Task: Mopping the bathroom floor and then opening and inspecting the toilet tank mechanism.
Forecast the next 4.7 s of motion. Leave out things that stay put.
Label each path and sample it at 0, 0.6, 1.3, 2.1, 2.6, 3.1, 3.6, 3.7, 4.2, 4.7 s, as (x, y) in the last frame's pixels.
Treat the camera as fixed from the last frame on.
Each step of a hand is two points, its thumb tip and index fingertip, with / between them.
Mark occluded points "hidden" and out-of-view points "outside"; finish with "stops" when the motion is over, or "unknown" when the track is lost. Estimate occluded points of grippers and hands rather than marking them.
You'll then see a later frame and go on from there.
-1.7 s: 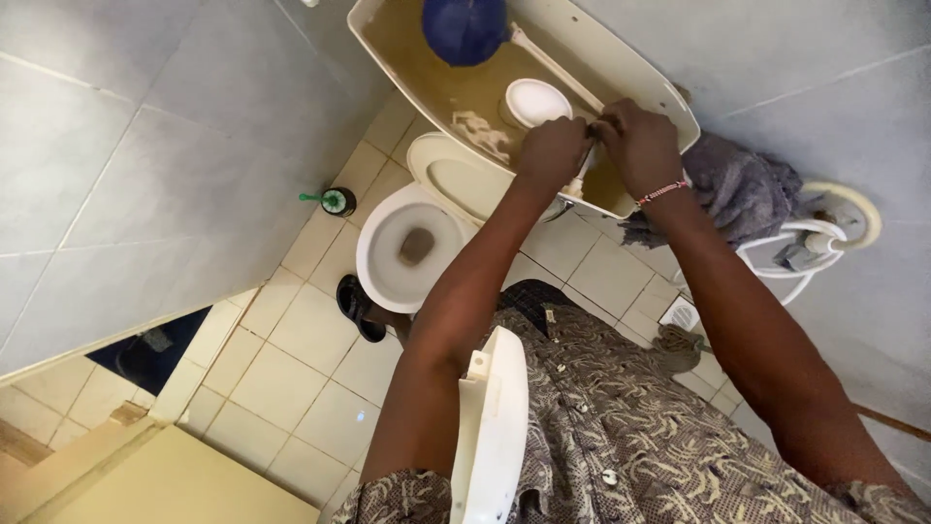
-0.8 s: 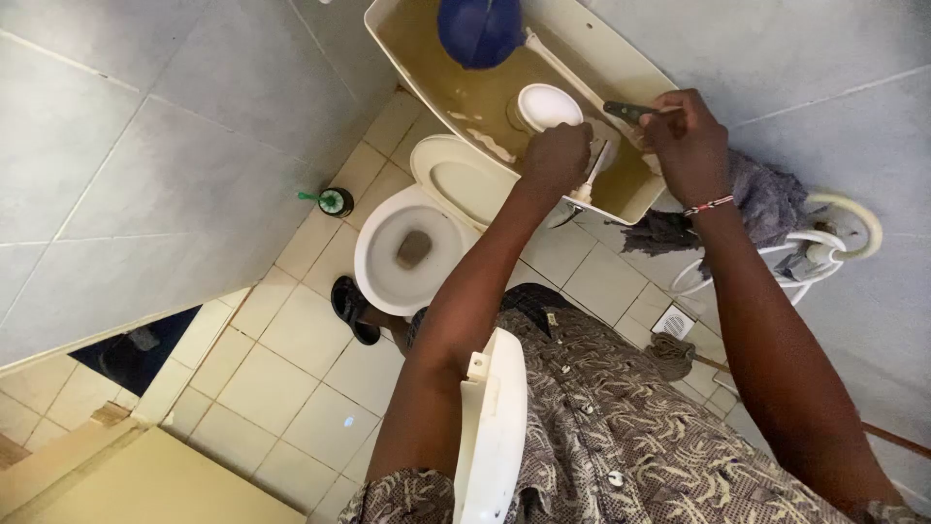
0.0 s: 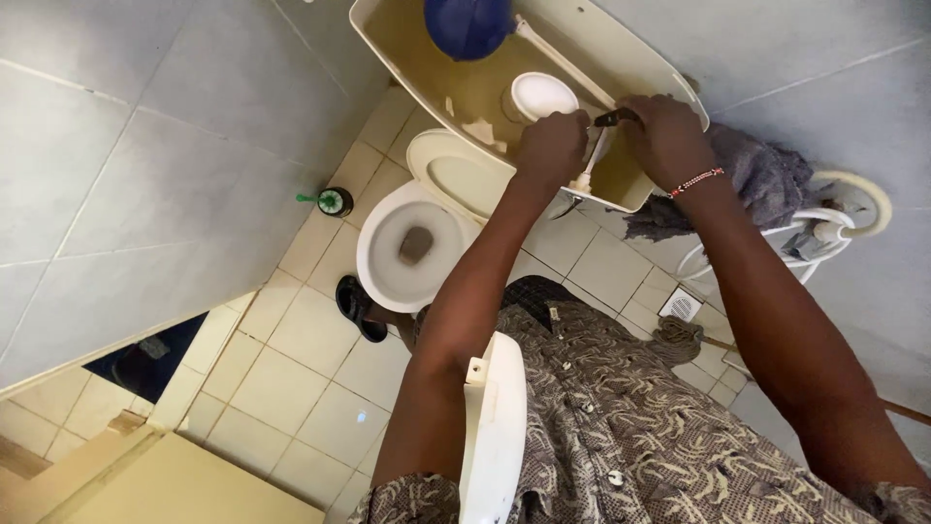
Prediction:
left hand: (578, 135)/(579, 130) (576, 137)/(580, 130) (579, 143)/(584, 128) (580, 141)/(576, 140) (604, 135)/(614, 100) (597, 121)/(607, 96) (599, 129)/(599, 119) (600, 131)/(598, 123) (591, 138)/(612, 115) (603, 131)/(609, 119)
right hand: (624, 123)/(620, 105) (626, 124)/(620, 104) (620, 134)/(619, 111) (616, 138)/(616, 112) (615, 137)/(621, 116) (594, 148)/(617, 132) (599, 149)/(621, 151) stops

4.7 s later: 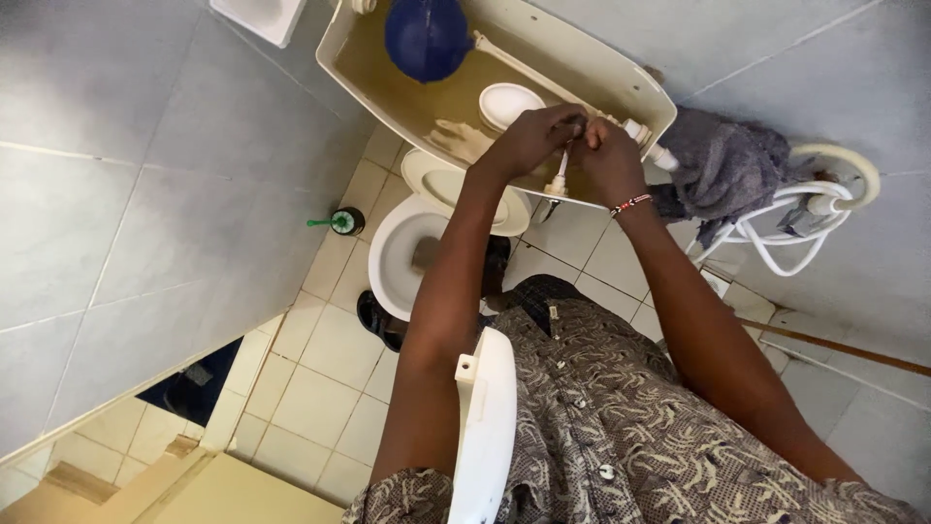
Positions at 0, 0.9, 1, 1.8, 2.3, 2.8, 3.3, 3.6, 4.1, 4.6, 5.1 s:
white toilet tank lid: (484, 426) (439, 410) (431, 407) (407, 396) (412, 396) (410, 394) (403, 384) (408, 388) (420, 391) (439, 402) (443, 406)
left hand: (575, 128)/(581, 116) (583, 130)/(582, 121) (579, 129)/(577, 120) (575, 123)/(581, 116) (578, 120)/(581, 118) (574, 121)/(575, 121) (585, 128)/(580, 124) (586, 123)/(583, 121) (549, 124)/(555, 117) (552, 141)/(552, 138) (559, 140)/(551, 141)
right hand: (576, 143)/(595, 146) (571, 143)/(588, 148) (572, 142)/(586, 151) (553, 153)/(561, 158) (554, 151)/(564, 151) (555, 152)/(565, 150) (552, 154)/(564, 151) (581, 140)/(591, 129) (584, 129)/(596, 124) (590, 128)/(589, 117) (590, 124)/(590, 114)

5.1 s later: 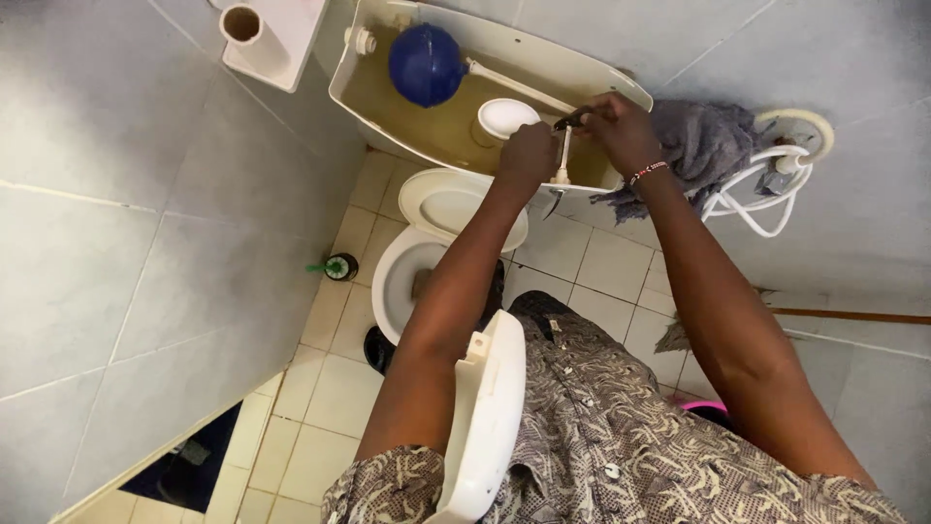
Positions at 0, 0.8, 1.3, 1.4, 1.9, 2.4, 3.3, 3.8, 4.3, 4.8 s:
white toilet tank lid: (483, 415) (492, 421) (485, 425) (481, 422) (463, 410) (452, 402) (418, 387) (421, 388) (451, 419) (501, 427)
small dark hand tool: (572, 119) (568, 120) (583, 111) (581, 112) (565, 117) (570, 118) (556, 125) (561, 132) (562, 115) (555, 130)
left hand: (554, 141)/(546, 143) (567, 148)/(567, 148) (575, 122)/(579, 97) (576, 120)/(582, 100) (564, 112)/(565, 109) (565, 112)/(572, 110) (564, 111)/(551, 120) (562, 126)/(562, 124) (553, 121)/(559, 106) (558, 151)/(553, 138)
right hand: (585, 116)/(583, 109) (585, 120)/(583, 109) (581, 117)/(586, 102) (584, 118)/(595, 106) (551, 155)/(560, 155) (554, 148)/(562, 151) (556, 146)/(561, 151) (555, 149)/(558, 151) (560, 134)/(573, 111) (555, 131)/(561, 124)

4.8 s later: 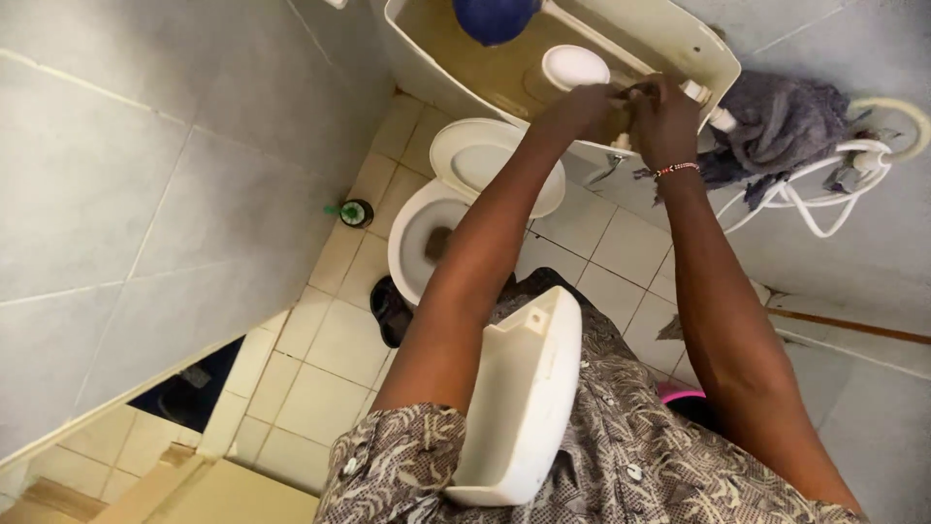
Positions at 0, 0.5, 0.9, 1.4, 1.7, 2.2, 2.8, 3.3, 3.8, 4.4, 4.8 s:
white toilet tank lid: (518, 397) (548, 395) (544, 398) (524, 402) (536, 403) (529, 403) (541, 410) (532, 405) (528, 403) (541, 413) (546, 416)
left hand: (625, 118)/(620, 103) (620, 113)/(615, 110) (627, 114)/(610, 116) (623, 112)/(616, 100) (604, 134)/(617, 120) (608, 128)/(599, 127) (622, 115)/(612, 121) (626, 118)/(614, 123) (624, 126)/(611, 125) (627, 118)/(614, 120) (627, 114)/(612, 113)

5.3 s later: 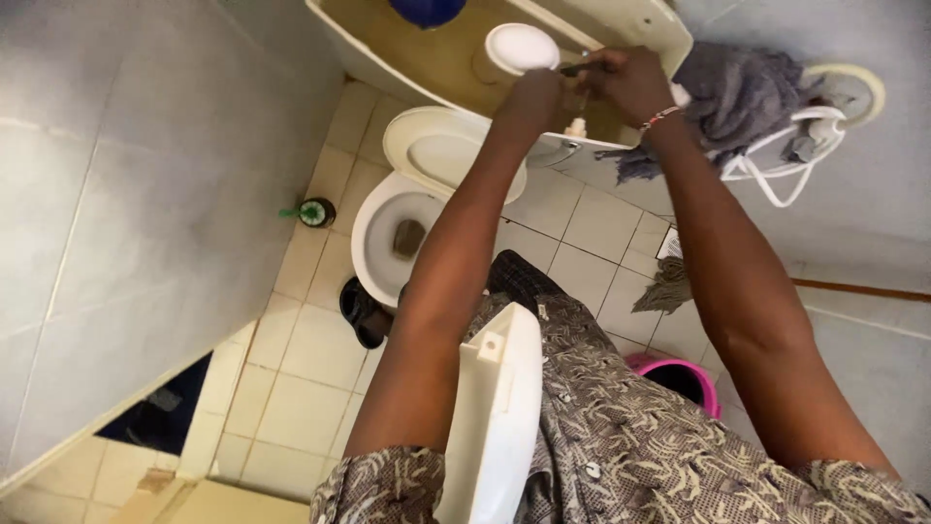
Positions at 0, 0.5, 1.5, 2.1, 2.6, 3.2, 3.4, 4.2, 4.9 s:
white toilet tank lid: (493, 415) (479, 413) (456, 417) (457, 421) (464, 416) (457, 415) (454, 414) (463, 419) (492, 433)
left hand: (559, 103)/(553, 99) (549, 105)/(549, 98) (541, 93)/(539, 95) (545, 92)/(538, 92) (535, 86)/(534, 89) (531, 92)/(529, 94) (533, 96)/(529, 97) (533, 90)/(532, 96) (539, 97)/(534, 103)

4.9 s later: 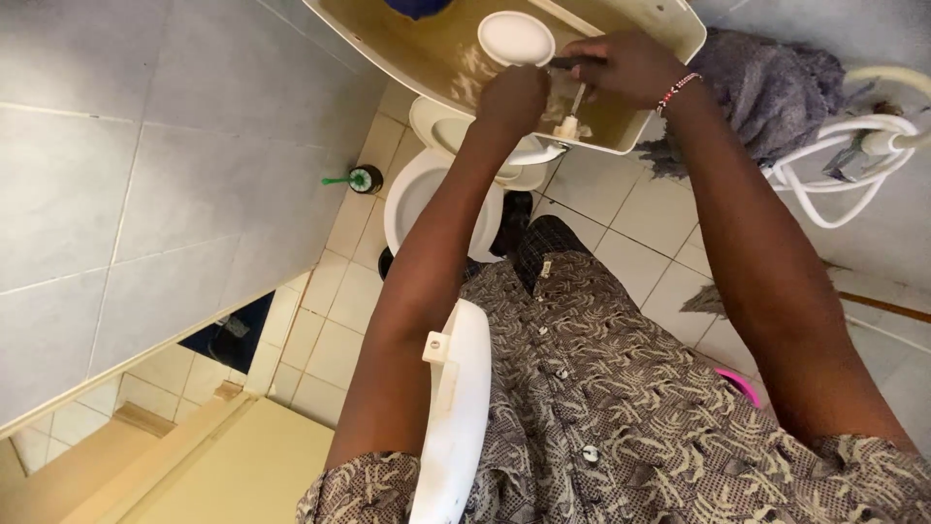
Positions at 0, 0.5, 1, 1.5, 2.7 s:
white toilet tank lid: (452, 412) (481, 426) (488, 424) (504, 420) (496, 426)
left hand: (538, 89)/(536, 94) (551, 82)/(542, 90) (554, 74)/(548, 83) (549, 84)/(549, 87) (560, 128)/(554, 111)

